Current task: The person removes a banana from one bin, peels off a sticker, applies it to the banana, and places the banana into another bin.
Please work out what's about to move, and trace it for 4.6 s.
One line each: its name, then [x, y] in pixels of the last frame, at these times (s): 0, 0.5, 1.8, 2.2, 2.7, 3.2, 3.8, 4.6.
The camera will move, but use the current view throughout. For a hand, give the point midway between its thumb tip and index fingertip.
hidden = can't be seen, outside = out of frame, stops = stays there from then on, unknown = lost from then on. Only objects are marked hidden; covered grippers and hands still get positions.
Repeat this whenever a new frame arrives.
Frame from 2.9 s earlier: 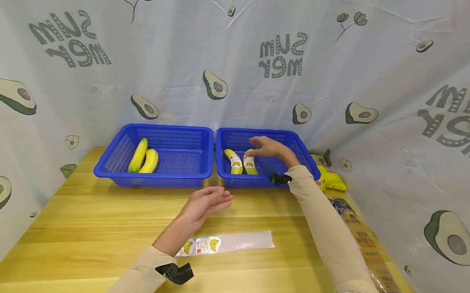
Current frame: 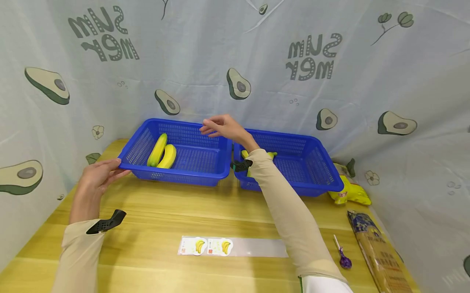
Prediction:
yellow banana: [169, 156] [169, 156] [176, 160] [183, 151] stops
right hand: [210, 124] [191, 131] [168, 156] [190, 150] [204, 134] [203, 138] [202, 146] [203, 150]

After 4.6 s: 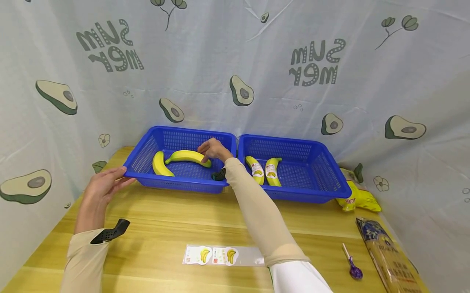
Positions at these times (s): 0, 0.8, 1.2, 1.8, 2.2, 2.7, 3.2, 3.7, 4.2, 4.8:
yellow banana: [189, 155] [191, 156] [192, 151] [198, 145] [207, 139] [218, 138] [232, 148] [239, 161] [241, 176] [240, 190]
left hand: [133, 168] [134, 169] [134, 170] [133, 170] [133, 169] [134, 168] [139, 180] [169, 184] [207, 185] [222, 198]
right hand: [207, 156] [210, 155] [212, 151] [218, 143] [230, 140] [245, 141] [259, 150] [267, 163] [267, 178] [264, 194]

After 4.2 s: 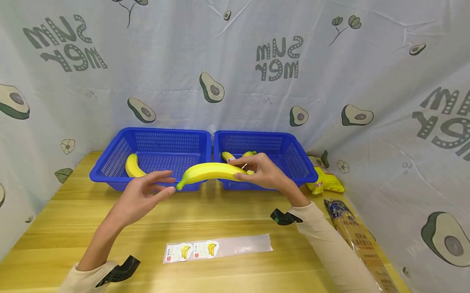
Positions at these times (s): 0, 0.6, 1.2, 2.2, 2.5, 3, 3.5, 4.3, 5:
yellow banana: [214, 171] [215, 184] [215, 199] [214, 206] stops
left hand: [180, 182] [197, 195] [199, 208] [203, 215] [203, 216] [201, 220] [199, 242] [198, 253] [204, 257]
right hand: [240, 171] [237, 187] [236, 203] [235, 210] [236, 210] [236, 210] [237, 209] [237, 202] [234, 202]

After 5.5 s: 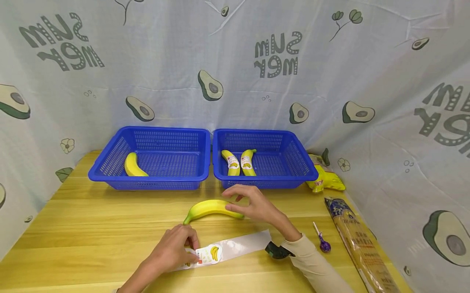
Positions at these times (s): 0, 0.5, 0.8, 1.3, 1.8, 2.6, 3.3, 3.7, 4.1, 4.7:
white banana sticker: [210, 255] [216, 247] [219, 243] [221, 239] [222, 237] [224, 233] [226, 233] [223, 227] [223, 224] [223, 219]
sticker backing strip: [222, 251] [229, 244] [230, 243] [233, 239] [233, 236] [225, 230] [231, 240] [231, 238] [231, 242] [231, 249]
left hand: [205, 259] [212, 248] [214, 238] [215, 229] [215, 228] [212, 230] [212, 241] [212, 243] [215, 244] [216, 227]
right hand: [232, 204] [221, 229] [217, 236] [220, 237] [224, 236] [232, 232] [234, 230] [231, 223] [231, 220] [231, 215]

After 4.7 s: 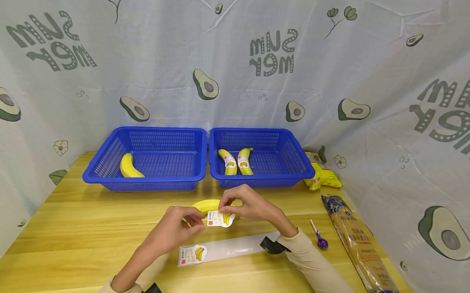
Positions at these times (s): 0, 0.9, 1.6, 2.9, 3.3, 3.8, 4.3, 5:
white banana sticker: [220, 219] [218, 213] [214, 207] stops
left hand: [214, 227] [216, 213] [212, 207] [210, 206] [209, 206] [214, 207] [214, 208] [210, 211]
right hand: [228, 215] [229, 209] [230, 201] [227, 199] [225, 200] [222, 205] [222, 207] [225, 208]

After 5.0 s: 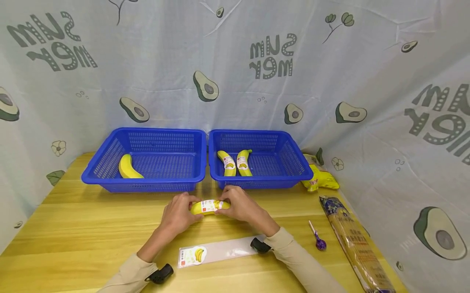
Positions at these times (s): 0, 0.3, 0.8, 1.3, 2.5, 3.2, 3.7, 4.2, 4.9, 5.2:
yellow banana: [211, 207] [212, 209] [218, 212] [227, 211] [246, 169] [250, 152] [254, 148] [257, 153] [262, 161] [263, 162]
white banana sticker: [211, 206] [212, 209] [217, 212] [226, 210] [246, 169] [251, 152] [255, 148] [258, 153] [263, 163] [264, 163]
left hand: [210, 212] [209, 215] [215, 216] [220, 212] [226, 182] [223, 178] stops
right hand: [224, 209] [224, 211] [221, 207] [227, 206] [253, 161] [258, 146] [263, 140] [266, 147] [271, 157] [273, 158]

